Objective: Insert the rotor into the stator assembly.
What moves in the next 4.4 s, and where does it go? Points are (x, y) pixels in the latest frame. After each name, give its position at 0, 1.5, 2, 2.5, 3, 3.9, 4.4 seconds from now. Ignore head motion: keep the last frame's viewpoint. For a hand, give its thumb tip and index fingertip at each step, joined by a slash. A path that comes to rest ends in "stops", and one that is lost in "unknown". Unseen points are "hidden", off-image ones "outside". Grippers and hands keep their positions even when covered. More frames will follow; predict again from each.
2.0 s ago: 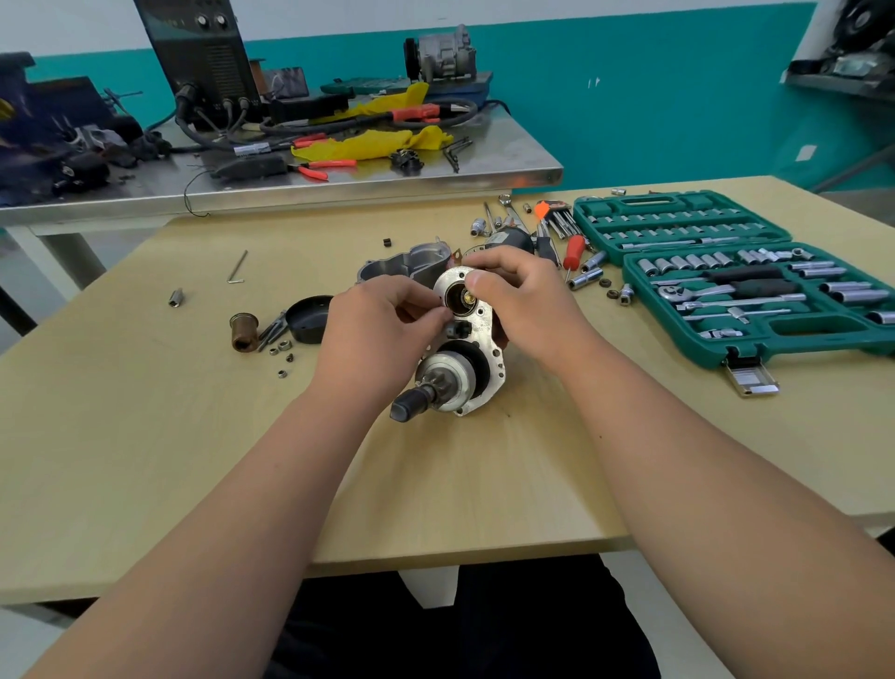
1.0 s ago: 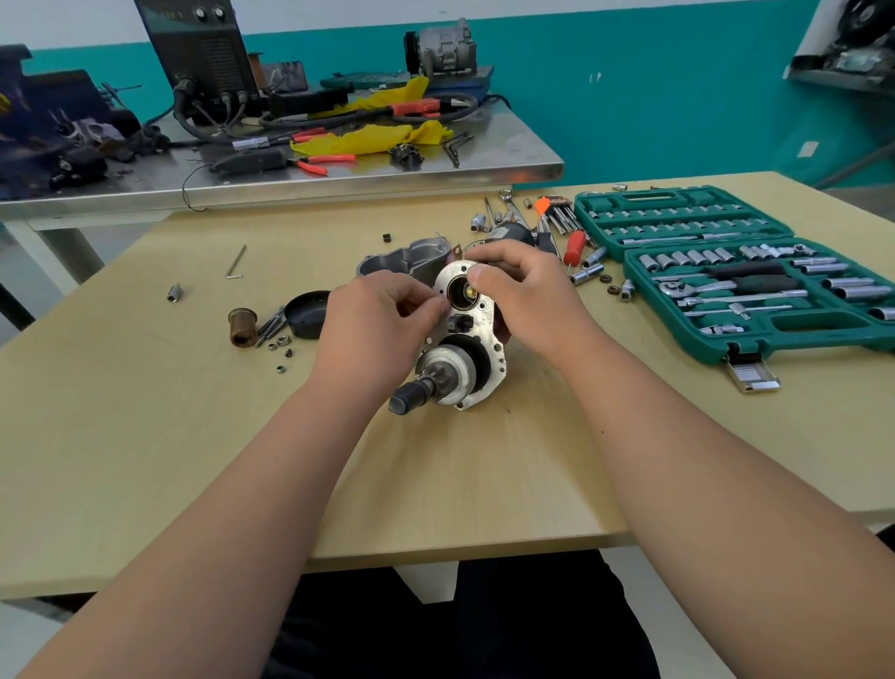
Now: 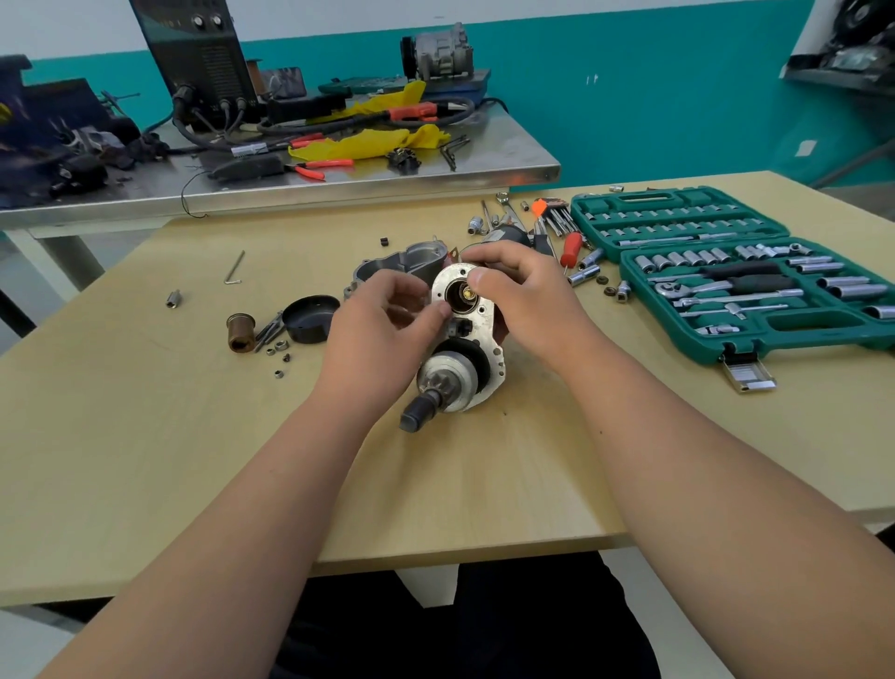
starter drive gear assembly with mounting plate: (456, 360) (470, 389) (469, 396) (463, 397) (460, 400) (419, 382) (426, 363)
black cylindrical solenoid: (464, 293) (474, 281) (472, 288) (468, 290) (465, 293) (424, 287) (431, 274)
left hand: (444, 301)/(437, 299) (454, 343)/(437, 337) (458, 351)/(437, 338) (454, 349)/(440, 312) (447, 346)/(432, 311) (375, 331)/(384, 342) (361, 308)/(379, 301)
right hand: (467, 275)/(456, 255) (487, 241)/(451, 239) (480, 255)/(443, 253) (480, 283)/(443, 264) (485, 311)/(438, 267) (432, 271)/(419, 235) (446, 243)/(428, 218)

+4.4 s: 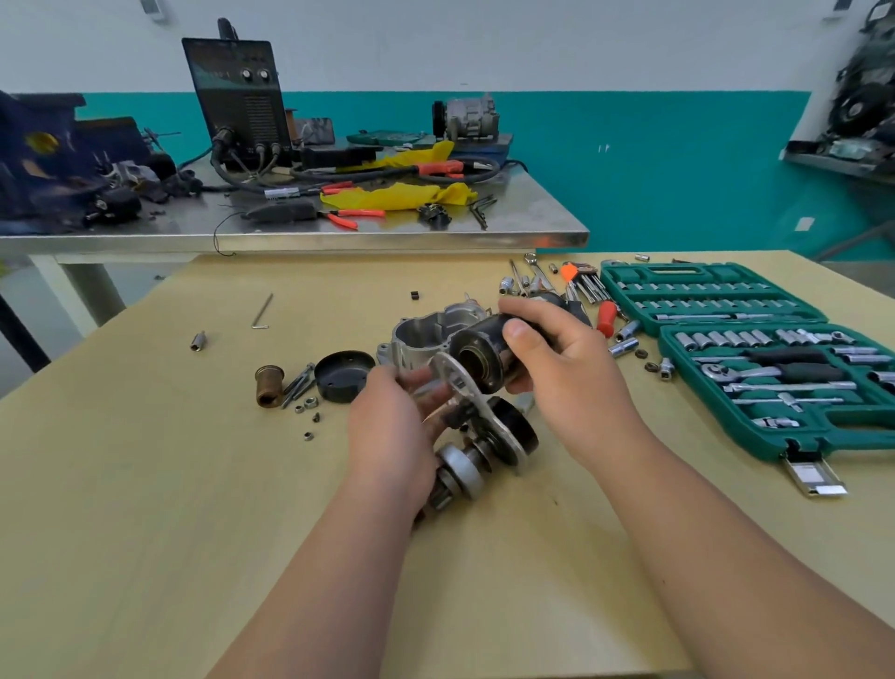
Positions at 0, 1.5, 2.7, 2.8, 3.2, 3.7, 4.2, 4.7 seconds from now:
starter drive gear assembly with mounting plate: (473, 441) (501, 406) (496, 415) stops
left hand: (406, 375)/(429, 371) (473, 333)/(467, 354) (482, 349)/(479, 393) (482, 349)/(478, 394) (479, 348)/(470, 395) (478, 348)/(463, 394) (403, 351)/(430, 339) (415, 340)/(428, 364)
right hand: (507, 319)/(492, 294) (491, 328)/(473, 311) (499, 320)/(468, 325) stops

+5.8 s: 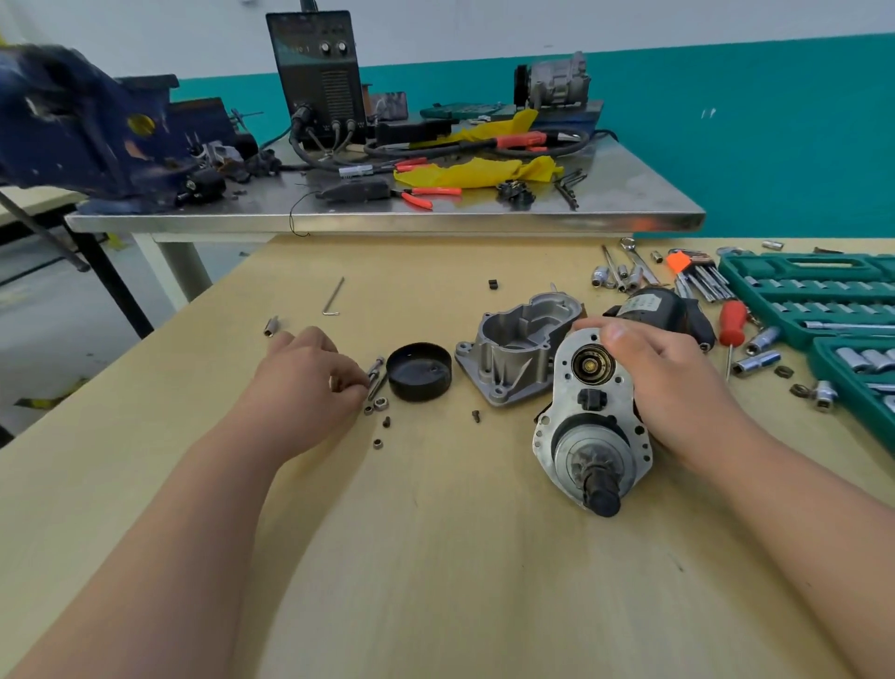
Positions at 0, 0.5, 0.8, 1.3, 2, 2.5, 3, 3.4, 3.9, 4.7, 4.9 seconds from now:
small dark screw: (386, 421) hidden hidden hidden (570, 379) (569, 375) hidden hidden hidden hidden hidden
left hand: (361, 379)/(371, 384) (397, 398)/(388, 407) (475, 364)/(472, 379) (569, 384)/(564, 384) (561, 385)/(569, 380) (559, 379)/(565, 380) (565, 375)/(559, 382) (563, 379)/(570, 376) (557, 380)/(567, 374) (557, 380)/(570, 371) (565, 380)/(574, 370)
right hand: (604, 322)/(570, 319) (604, 322)/(572, 320) (598, 324)/(567, 318) (592, 326)/(571, 328) (603, 325)/(574, 327) (596, 324)/(576, 328) (594, 325)/(584, 327) (597, 326)/(585, 322) stops

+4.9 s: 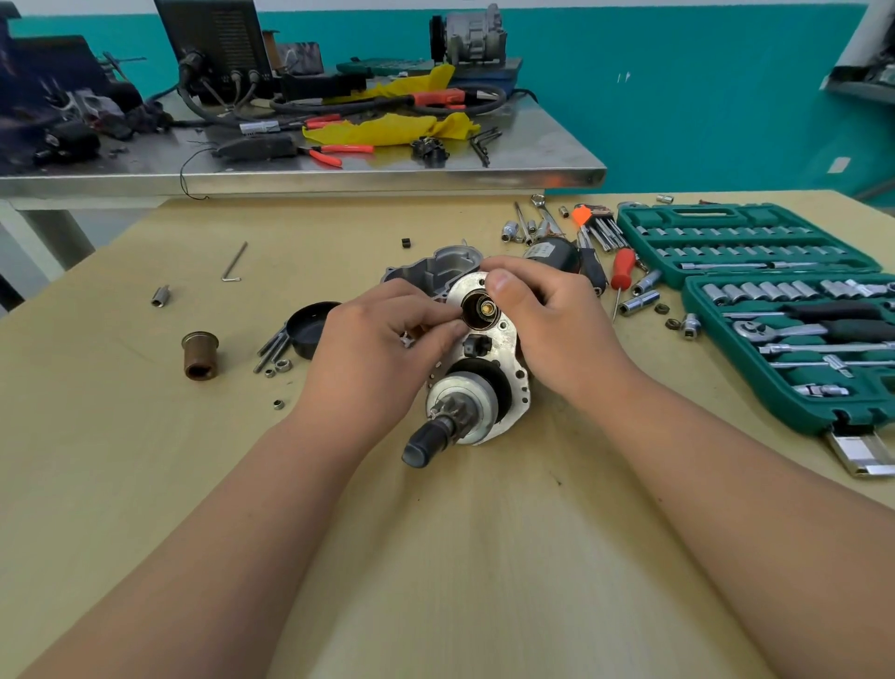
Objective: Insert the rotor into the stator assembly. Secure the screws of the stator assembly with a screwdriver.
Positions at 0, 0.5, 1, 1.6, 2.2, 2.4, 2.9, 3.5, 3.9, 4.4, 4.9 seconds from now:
starter drive gear assembly with mounting plate: (471, 379) (469, 380) (469, 382) (474, 396) (465, 421) (464, 421) (471, 437) (479, 460) (499, 419) (454, 445) (440, 465)
black cylindrical solenoid: (481, 307) (483, 306) (481, 306) (487, 307) (487, 298) (484, 297) (477, 310) (459, 328) (429, 320) (408, 336) (416, 363)
left hand: (455, 324)/(463, 313) (447, 323)/(458, 312) (456, 317)/(452, 313) (466, 333)/(453, 327) (456, 354)/(432, 336) (456, 358)/(431, 341) (463, 372)/(452, 276) (452, 397)/(446, 279) (452, 358)/(429, 296) (476, 373)/(396, 300) (412, 326)/(370, 293)
right hand: (486, 270)/(472, 264) (490, 272)/(473, 263) (491, 271)/(474, 255) (499, 275)/(477, 251) (479, 337)/(475, 258) (476, 336)/(471, 258) (486, 338)/(467, 271) (465, 340)/(442, 288) (455, 289)/(414, 280) (473, 382)/(451, 367) (455, 397)/(447, 394)

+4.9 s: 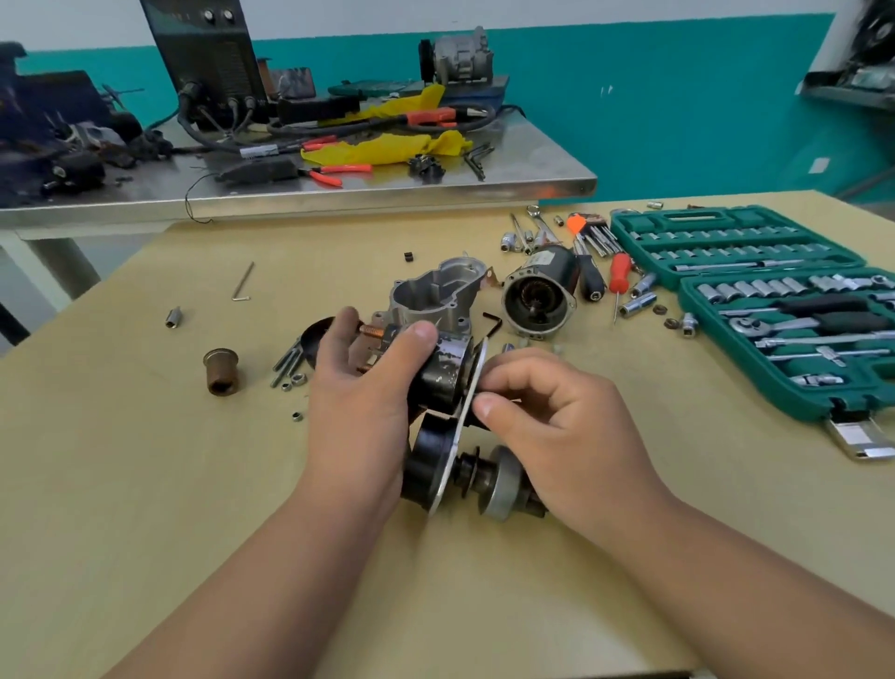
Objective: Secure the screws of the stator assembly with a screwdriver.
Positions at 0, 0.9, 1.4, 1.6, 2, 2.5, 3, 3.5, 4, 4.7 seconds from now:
starter drive gear assembly with mounting plate: (459, 466) (457, 473) (456, 478) (457, 480) (464, 487) (470, 488) (470, 485) (471, 485) (469, 476) (467, 474)
left hand: (429, 334)/(383, 306) (407, 321)/(410, 343) (391, 321)/(418, 347) (393, 323)/(418, 349) (421, 322)/(418, 333) (435, 339)/(418, 351) (448, 340)/(431, 350) (452, 346)/(430, 347) (446, 340)/(420, 340) (457, 342)/(429, 341)
right hand: (472, 400)/(465, 396) (467, 402)/(458, 402) (464, 402)/(459, 405) (465, 403)/(461, 404) (473, 405)/(467, 409) (484, 396)/(483, 427) (486, 405)/(480, 411) (489, 403)/(481, 416) (480, 380)/(474, 408) (478, 391)/(472, 398)

